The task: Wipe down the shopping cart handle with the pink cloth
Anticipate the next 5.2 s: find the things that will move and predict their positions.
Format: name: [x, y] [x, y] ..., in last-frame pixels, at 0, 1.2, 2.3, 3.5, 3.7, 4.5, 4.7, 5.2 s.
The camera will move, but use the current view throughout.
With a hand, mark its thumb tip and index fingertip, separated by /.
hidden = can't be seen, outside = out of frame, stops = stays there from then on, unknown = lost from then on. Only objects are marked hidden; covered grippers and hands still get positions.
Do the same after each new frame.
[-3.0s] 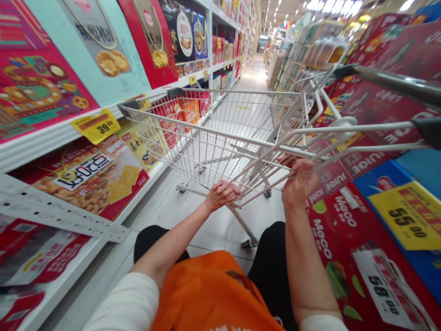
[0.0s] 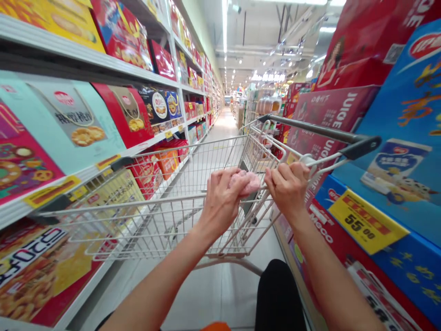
pink cloth: [248, 182] [249, 188] [254, 190] [259, 191] [240, 193] [246, 188] [245, 190] [212, 217]
left hand: [243, 188]/[253, 178] [250, 197]/[250, 179] [255, 194]/[245, 193] [262, 198]/[250, 192] [243, 200]/[231, 194] [257, 198]/[259, 192] [253, 197]/[257, 193] [221, 219]/[202, 211]
right hand: [265, 171]/[271, 184] [264, 169]/[268, 181] [289, 186]/[271, 186] [271, 185]/[269, 188] [273, 185]/[270, 187] [269, 182]/[263, 187] stops

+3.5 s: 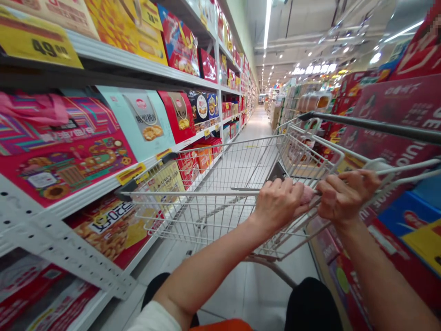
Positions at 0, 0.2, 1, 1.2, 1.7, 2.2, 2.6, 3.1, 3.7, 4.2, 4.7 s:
pink cloth: [306, 195] [283, 194] [289, 189] [288, 191] [253, 213] [267, 235] [277, 241] [264, 228] [290, 189] [303, 192] [272, 217]
left hand: [309, 203]/[294, 195] [285, 201]/[272, 194] [302, 203]/[306, 196] [296, 201]/[304, 197] [262, 217]/[245, 205] [245, 229]/[249, 216] [257, 229]/[263, 224] [270, 229]/[248, 208] [297, 201]/[306, 200] [303, 203]/[320, 203] [278, 226]/[285, 227]
right hand: [326, 191]/[320, 193] [328, 190]/[320, 192] [324, 186]/[312, 191] [323, 186]/[313, 192] [319, 185]/[310, 190] [283, 227]/[287, 223] [297, 222]/[304, 225] [319, 202]/[311, 192] [330, 175]/[329, 186] stops

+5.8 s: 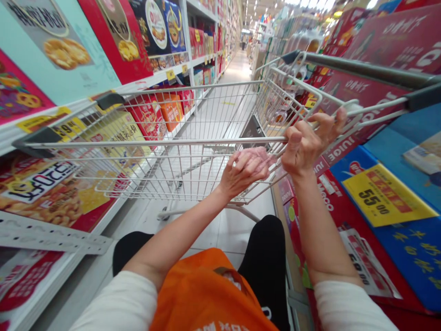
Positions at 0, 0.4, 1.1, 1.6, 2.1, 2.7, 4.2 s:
pink cloth: [256, 160] [252, 174] [243, 188] [229, 193] [220, 193] [215, 193] [240, 136]
left hand: [255, 172]/[265, 168] [251, 182]/[262, 178] [239, 194]/[247, 190] [228, 200]/[237, 196] [222, 200]/[228, 196] [218, 197]/[223, 193] [237, 149]/[245, 137]
right hand: [295, 132]/[281, 143] [292, 138]/[275, 138] [284, 148]/[273, 137] [283, 150]/[273, 139] [283, 150]/[273, 139] [281, 151]/[273, 139] [267, 159]/[253, 130]

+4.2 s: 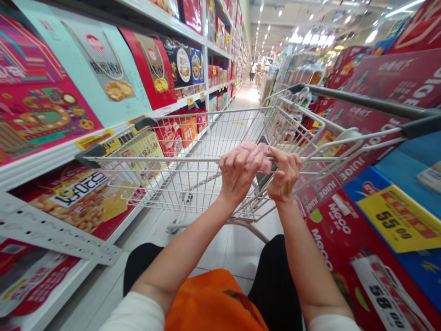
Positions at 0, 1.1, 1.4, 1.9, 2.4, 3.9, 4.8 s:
pink cloth: [255, 154] [206, 167] [240, 158] [222, 156] [226, 153] [200, 159] [169, 166]
wire shopping cart: [227, 161] [225, 161] [220, 156] [220, 156] [221, 155] [220, 158] [215, 160]
left hand: [252, 165]/[260, 156] [212, 170]/[217, 165] [238, 161]/[246, 151] [225, 161]/[227, 149] [232, 159]/[235, 151] [207, 164]/[206, 156] [179, 170]/[177, 163]
right hand: [281, 175]/[267, 150] [256, 168]/[245, 158] [255, 168]/[245, 158] [257, 159]/[245, 158] [261, 159]/[249, 157] [265, 154]/[258, 158] [242, 159]/[239, 163]

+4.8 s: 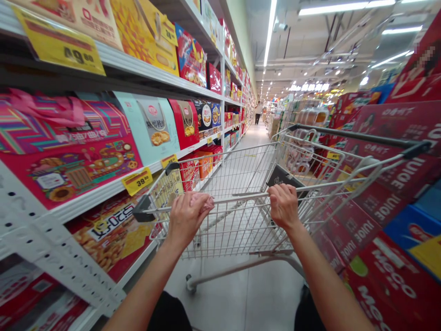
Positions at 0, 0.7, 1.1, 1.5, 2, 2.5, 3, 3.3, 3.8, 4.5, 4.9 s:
pink cloth: [204, 201] [178, 207] [163, 209] [174, 209] [164, 212] [137, 231] [128, 233] [176, 223] [156, 225] [171, 217] [193, 215]
wire shopping cart: [245, 196] [243, 198] [238, 198] [233, 198] [232, 202] [236, 205] [237, 204] [236, 206] [239, 202] [242, 207] [240, 206]
left hand: [213, 205]/[210, 198] [184, 211]/[184, 201] [169, 212]/[169, 201] [174, 214]/[178, 203] [172, 215]/[172, 204] [146, 226]/[135, 225] [136, 231]/[129, 228] [181, 224]/[178, 219] [159, 226]/[152, 221] [171, 215]/[168, 212] [196, 218]/[195, 215]
right hand: [272, 195]/[267, 199] [241, 200]/[244, 204] [237, 201]/[240, 206] [206, 203]/[213, 209] [210, 204]/[215, 211] [213, 208]/[219, 214] [211, 210]/[218, 214] [208, 212]/[213, 213] [267, 193]/[266, 195] [253, 199]/[260, 207] [245, 207]/[253, 210]

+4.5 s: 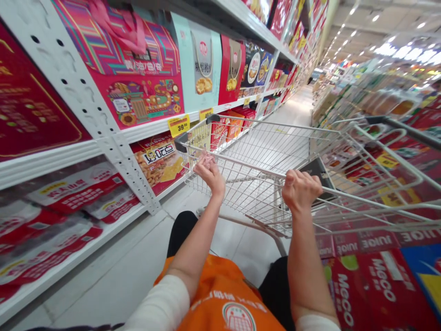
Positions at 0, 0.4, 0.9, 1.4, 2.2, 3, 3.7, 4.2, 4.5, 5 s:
pink cloth: [207, 164] [226, 169] [224, 168] [233, 170] [236, 173] [308, 200] [307, 208] [304, 213] [292, 209] [277, 211]
wire shopping cart: [272, 177] [273, 176] [271, 173] [273, 174] [275, 175] [281, 175] [296, 174] [294, 175] [290, 177] [285, 175]
left hand: [208, 162]/[205, 159] [229, 172]/[227, 169] [226, 170]/[224, 167] [233, 175]/[230, 170] [242, 178]/[239, 173] [308, 206]/[319, 204] [310, 216]/[323, 219] [306, 221]/[318, 222] [296, 220]/[305, 221] [279, 218]/[287, 219]
right hand: [289, 174]/[288, 182] [280, 179]/[281, 183] [319, 189]/[314, 197] [322, 198]/[307, 186] [328, 205]/[318, 190] [364, 229]/[342, 193] [406, 241]/[388, 207] [397, 241]/[381, 206] [396, 243]/[381, 209] [393, 243]/[381, 210]

